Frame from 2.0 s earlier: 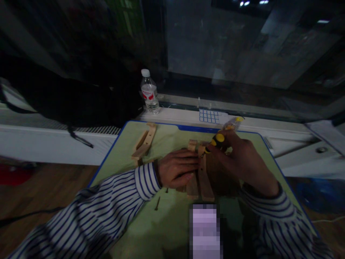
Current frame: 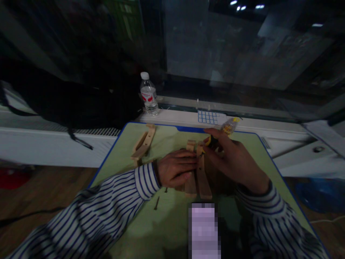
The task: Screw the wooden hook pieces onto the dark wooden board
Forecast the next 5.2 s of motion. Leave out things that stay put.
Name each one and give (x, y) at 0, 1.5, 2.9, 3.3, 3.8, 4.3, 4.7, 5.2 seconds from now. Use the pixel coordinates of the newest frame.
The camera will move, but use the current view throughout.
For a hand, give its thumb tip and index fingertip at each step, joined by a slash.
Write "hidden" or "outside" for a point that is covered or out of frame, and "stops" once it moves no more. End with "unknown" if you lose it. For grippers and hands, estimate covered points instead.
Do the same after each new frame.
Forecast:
left hand: (190, 176)/(200, 170) (190, 175)/(200, 169) (190, 176)/(200, 169) (190, 176)/(200, 170) (190, 176)/(200, 169) (190, 176)/(200, 169) (190, 176)/(200, 169) (191, 167)/(199, 161)

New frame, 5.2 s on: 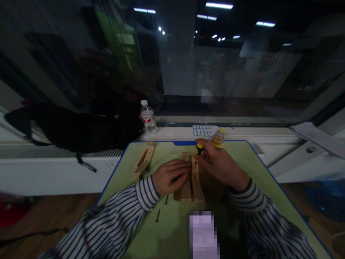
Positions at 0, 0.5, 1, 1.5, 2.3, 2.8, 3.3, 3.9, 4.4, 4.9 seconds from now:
left hand: (186, 177)/(193, 170) (197, 203)/(198, 187) (204, 204)/(206, 198) (206, 207)/(206, 200) (193, 159)/(194, 152) (199, 158)/(197, 153) (198, 158)/(197, 156) stops

